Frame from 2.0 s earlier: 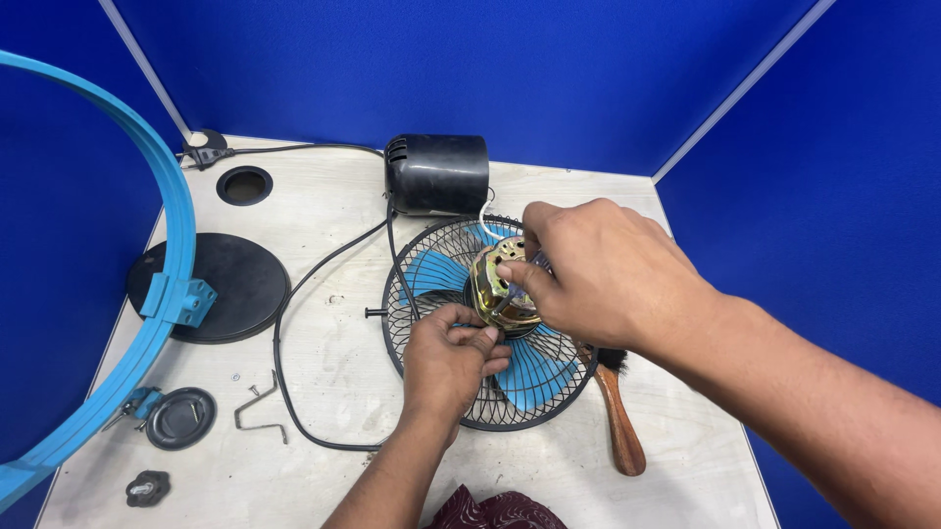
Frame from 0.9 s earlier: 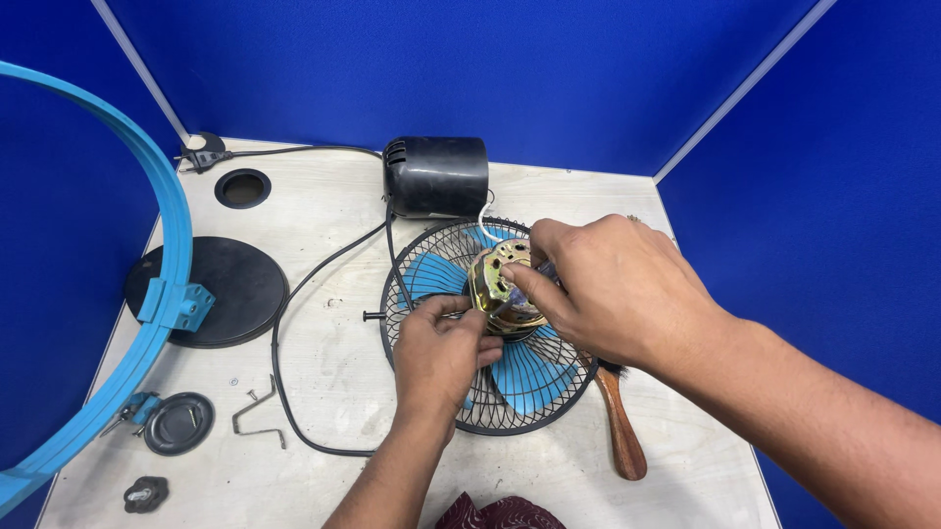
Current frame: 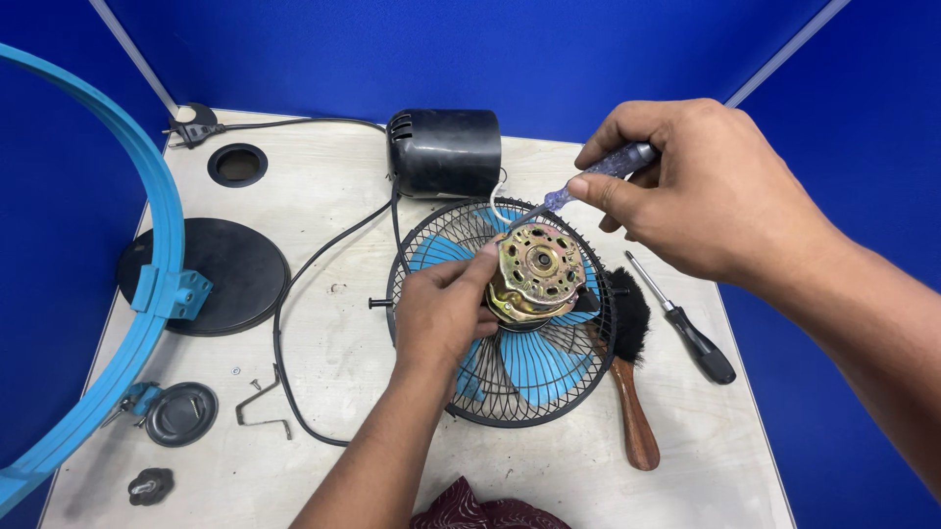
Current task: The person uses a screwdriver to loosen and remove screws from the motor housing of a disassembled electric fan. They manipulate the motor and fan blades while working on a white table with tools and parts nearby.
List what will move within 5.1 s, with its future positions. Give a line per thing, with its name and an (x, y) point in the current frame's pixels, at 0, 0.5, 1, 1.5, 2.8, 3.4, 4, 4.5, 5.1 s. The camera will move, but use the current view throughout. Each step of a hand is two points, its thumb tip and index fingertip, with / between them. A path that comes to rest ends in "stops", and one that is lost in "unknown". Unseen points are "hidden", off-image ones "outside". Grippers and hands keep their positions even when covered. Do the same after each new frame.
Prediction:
clear-handled tester screwdriver: (581, 185) (553, 193) (536, 193) (532, 193) (527, 190) (642, 154) (600, 209) (628, 223) (647, 264)
fan motor with blue blades and wire grille: (515, 300) (514, 294) (511, 294) (511, 292) (509, 291) (514, 293) (518, 289) (524, 294) (530, 313)
left hand: (492, 250)/(488, 271) (516, 254)/(482, 255) (515, 253)/(491, 251) (514, 253)/(488, 256) (518, 253)/(492, 251) (521, 258)/(486, 262) (517, 264)/(484, 292) (513, 251)/(469, 285) (545, 295)/(539, 254)
right hand: (573, 188)/(595, 177) (552, 198)/(564, 177) (541, 198)/(543, 175) (537, 204)/(532, 185) (523, 199)/(528, 176) (648, 161)/(646, 140) (629, 204)/(612, 216) (652, 224)/(630, 233) (651, 276)/(651, 265)

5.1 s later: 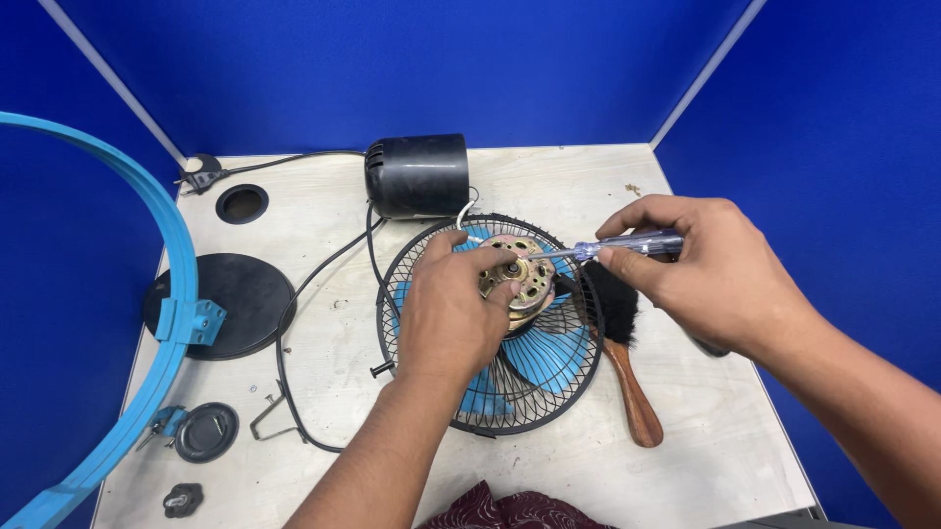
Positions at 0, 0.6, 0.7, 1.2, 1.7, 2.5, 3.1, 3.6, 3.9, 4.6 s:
clear-handled tester screwdriver: (606, 248) (568, 248) (561, 240) (547, 235) (541, 230) (550, 226) (537, 224) (565, 219) (586, 250) (630, 286)
left hand: (515, 288)/(507, 250) (517, 288)/(505, 260) (518, 286)/(500, 254) (522, 289)/(493, 253) (516, 287)/(485, 235) (532, 321)/(481, 245) (533, 323)/(487, 260) (530, 330)/(485, 244) (530, 325)/(484, 234) (527, 341)/(502, 248)
right hand: (608, 259)/(612, 249) (577, 259)/(580, 233) (560, 248)/(560, 225) (553, 227)/(573, 213) (537, 215)/(582, 216) (554, 219)/(570, 206) (534, 218)/(562, 205) (556, 217)/(584, 231) (573, 239)/(597, 277) (635, 268)/(622, 309)

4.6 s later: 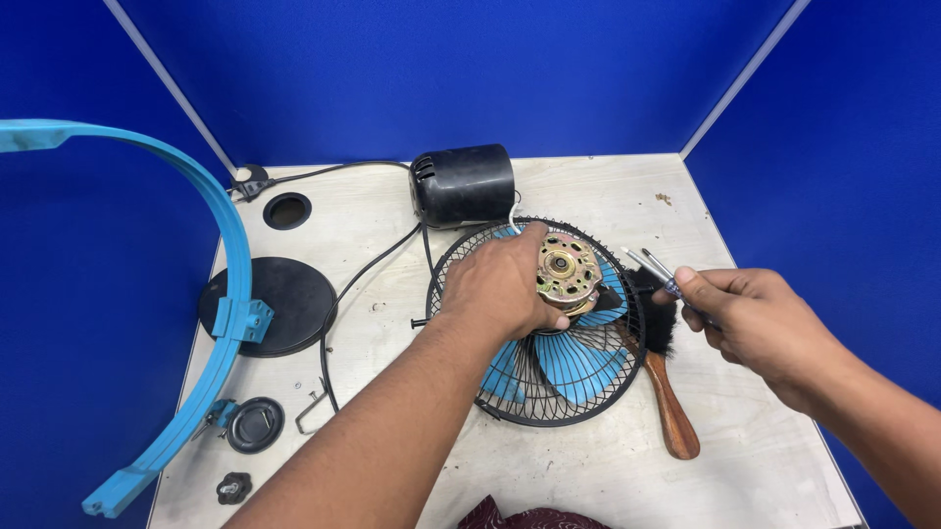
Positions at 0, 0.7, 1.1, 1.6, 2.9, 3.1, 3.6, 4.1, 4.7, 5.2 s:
clear-handled tester screwdriver: (666, 282) (675, 282) (659, 270) (604, 256) (620, 273) (615, 279) (607, 260) (611, 251) (604, 250) (587, 251)
left hand: (565, 336)/(536, 247) (560, 334)/(535, 229) (555, 339)/(532, 233) (591, 309)/(530, 235) (589, 314)/(529, 235) (594, 316)/(530, 231) (592, 312)/(528, 231) (591, 310)/(531, 233) (590, 308)/(527, 229) (588, 308)/(527, 224)
right hand: (672, 264)/(658, 305) (656, 287)/(658, 309) (657, 280)/(660, 292) (611, 256)/(614, 248) (619, 267)/(612, 294) (627, 281)/(623, 291) (608, 245)/(608, 252) (611, 238)/(609, 244) (604, 233)/(605, 245) (587, 235)/(590, 238)

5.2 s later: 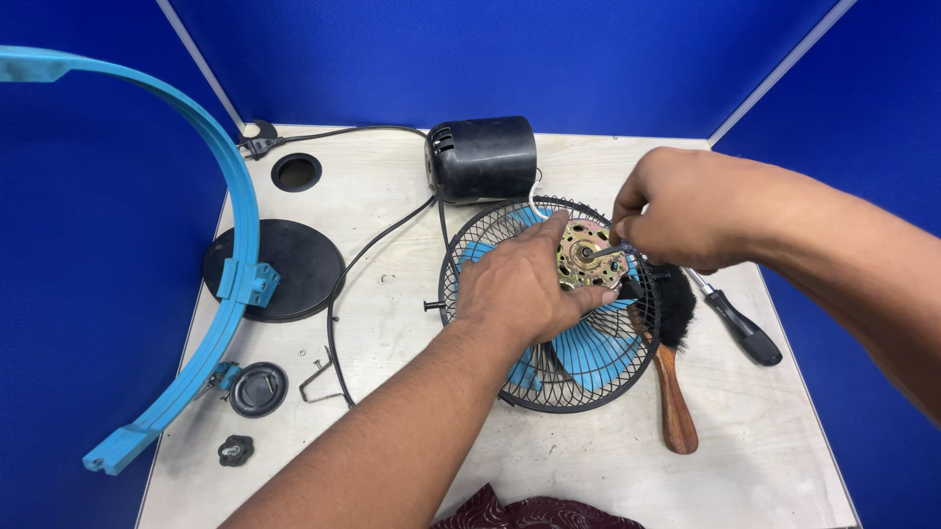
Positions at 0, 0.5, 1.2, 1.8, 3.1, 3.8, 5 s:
clear-handled tester screwdriver: (620, 247) (606, 287) (694, 310) (736, 234) (680, 264) (629, 253) (631, 258)
black cylindrical motor cover: (481, 159) (481, 159) (481, 159) (481, 159) (541, 163) (595, 172) (585, 169)
left hand: (616, 305)/(556, 213) (610, 301)/(554, 210) (599, 306)/(551, 222) (580, 302)/(540, 227) (558, 283)/(509, 256) (550, 266)/(526, 264) (546, 259)/(522, 268)
right hand: (623, 230)/(623, 233) (616, 300)/(619, 286) (711, 287)/(701, 285) (745, 236)/(753, 219) (677, 283)/(678, 258) (629, 265)/(618, 244) (593, 258)/(596, 257)

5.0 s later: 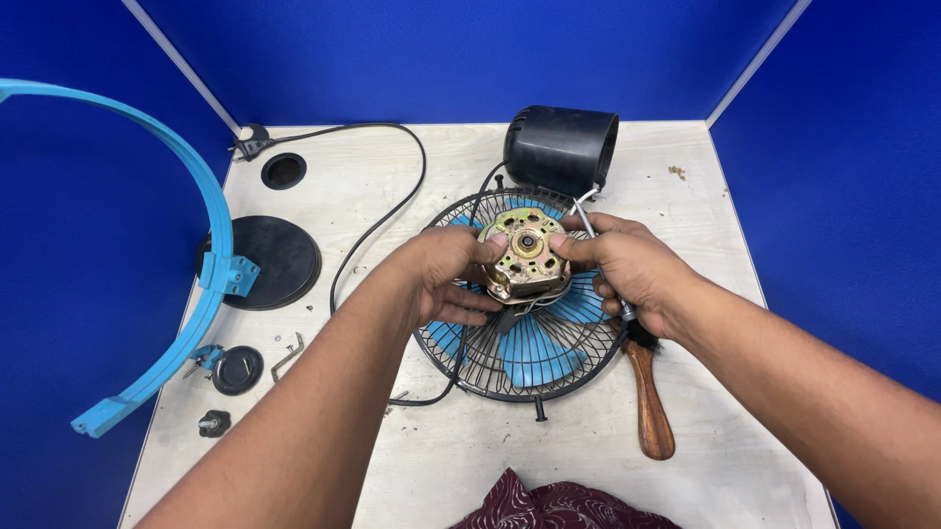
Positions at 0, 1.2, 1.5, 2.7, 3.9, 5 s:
clear-handled tester screwdriver: (591, 235) (586, 235) (585, 229) (625, 216) (583, 242) (576, 243)
fan motor with blue blades and wire grille: (525, 279) (525, 281) (525, 279) (518, 287) (482, 218) (509, 244)
left hand: (500, 240)/(487, 249) (497, 240)/(485, 255) (498, 238)/(487, 246) (443, 237)/(438, 227) (476, 238)/(481, 240) (493, 275)/(482, 247)
right hand: (548, 237)/(560, 236) (549, 241)/(550, 239) (549, 237)/(550, 234) (563, 247)/(584, 213) (524, 282)/(542, 212) (536, 285)/(546, 205)

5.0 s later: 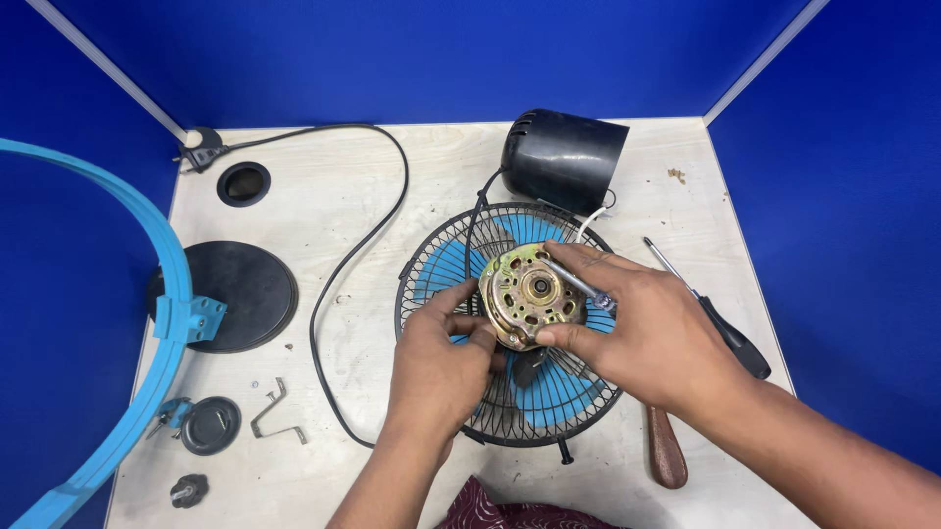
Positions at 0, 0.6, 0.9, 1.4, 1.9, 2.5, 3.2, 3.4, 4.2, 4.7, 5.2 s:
clear-handled tester screwdriver: (591, 291) (654, 270) (664, 317) (649, 314) (638, 356) (641, 345) (682, 279) (661, 303) (715, 329) (612, 397) (684, 381)
fan motor with blue blades and wire grille: (522, 312) (552, 326) (535, 324) (531, 352) (531, 352) (531, 352) (521, 331) (513, 328) stops
black cylindrical motor cover: (565, 160) (571, 157) (523, 141) (532, 157) stops
small black capacitor: (525, 370) (525, 370) (525, 370) (532, 368) (541, 365) (566, 361) (643, 269) (635, 295) (645, 343) (593, 387) (624, 367)
left hand: (493, 325)/(476, 284) (441, 336)/(434, 261) (415, 316)/(408, 259) (501, 389)/(459, 364) (561, 396)/(541, 399) (566, 371)/(545, 351) (546, 296)/(459, 283) (551, 285)/(452, 273) (200, 485)/(183, 451) (340, 461)/(338, 454) (348, 489)/(355, 466)
right hand: (546, 341)/(552, 242) (603, 294)/(617, 239) (627, 345)/(632, 304) (646, 338)/(639, 309) (594, 380)/(582, 355) (592, 369)/(595, 330) (626, 288)/(628, 297) (612, 311)/(616, 323) (657, 314)/(684, 310) (559, 386)/(573, 398) (626, 371)/(637, 380)

